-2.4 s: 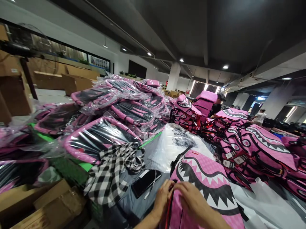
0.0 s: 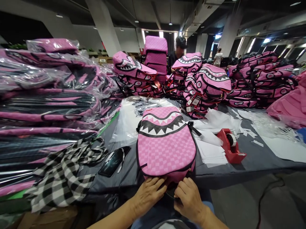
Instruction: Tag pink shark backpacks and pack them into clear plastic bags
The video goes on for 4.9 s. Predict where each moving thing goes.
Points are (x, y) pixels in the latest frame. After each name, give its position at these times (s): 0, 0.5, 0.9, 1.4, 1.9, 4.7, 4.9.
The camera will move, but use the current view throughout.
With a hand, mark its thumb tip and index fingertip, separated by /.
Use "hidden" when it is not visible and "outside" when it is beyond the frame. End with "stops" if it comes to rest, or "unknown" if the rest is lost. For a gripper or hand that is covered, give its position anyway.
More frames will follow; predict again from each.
left hand: (164, 188)/(169, 184) (168, 195)/(174, 189) (190, 185)/(189, 177) (196, 161)/(195, 162) (180, 193)/(182, 186) (191, 198)/(195, 195) (167, 213)/(173, 198)
right hand: (179, 195)/(176, 198) (184, 190)/(188, 178) (190, 179)/(189, 172) (193, 173)/(193, 186) (173, 195)/(178, 200) unknown

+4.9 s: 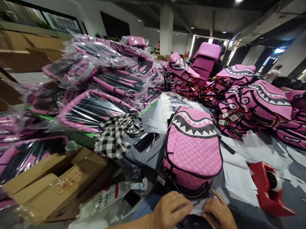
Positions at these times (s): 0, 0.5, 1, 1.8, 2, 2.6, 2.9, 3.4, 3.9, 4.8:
pink shark backpack: (193, 150) (192, 146) (191, 146) (191, 147) (192, 148) (192, 147) (191, 147) (204, 136) (199, 140) (196, 147)
translucent white wrapping sheet: (200, 206) (176, 195) (190, 201) (194, 195) (190, 194) (188, 194) (189, 191) (207, 157) (202, 167) (190, 188)
left hand: (186, 218)/(196, 208) (172, 173)/(169, 172) (186, 196)/(187, 196) (187, 195)/(190, 195) (181, 197)/(188, 195) (180, 197)/(179, 193) (175, 189)/(181, 187) (201, 160)/(194, 149) (184, 160)/(191, 161) (179, 189)/(182, 188)
right hand: (203, 210)/(201, 207) (196, 198)/(189, 191) (201, 207)/(204, 199) (209, 199)/(208, 190) (205, 194)/(198, 188) (203, 189)/(200, 193) (204, 191)/(201, 194) (226, 156)/(226, 154) (218, 167)/(219, 170) (207, 189)/(201, 184)

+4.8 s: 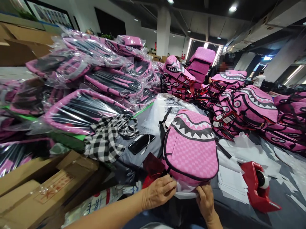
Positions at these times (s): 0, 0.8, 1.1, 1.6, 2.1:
translucent white wrapping sheet: (185, 190) (188, 194) (188, 195) (186, 198) (193, 198)
left hand: (174, 192)/(177, 191) (179, 192)/(179, 196) (180, 194)/(179, 189) (173, 198)/(176, 201) (192, 201)/(184, 197)
right hand: (202, 190)/(196, 186) (198, 192)/(200, 195) (200, 191)/(201, 194) (203, 197)/(200, 198) (204, 198)/(206, 196)

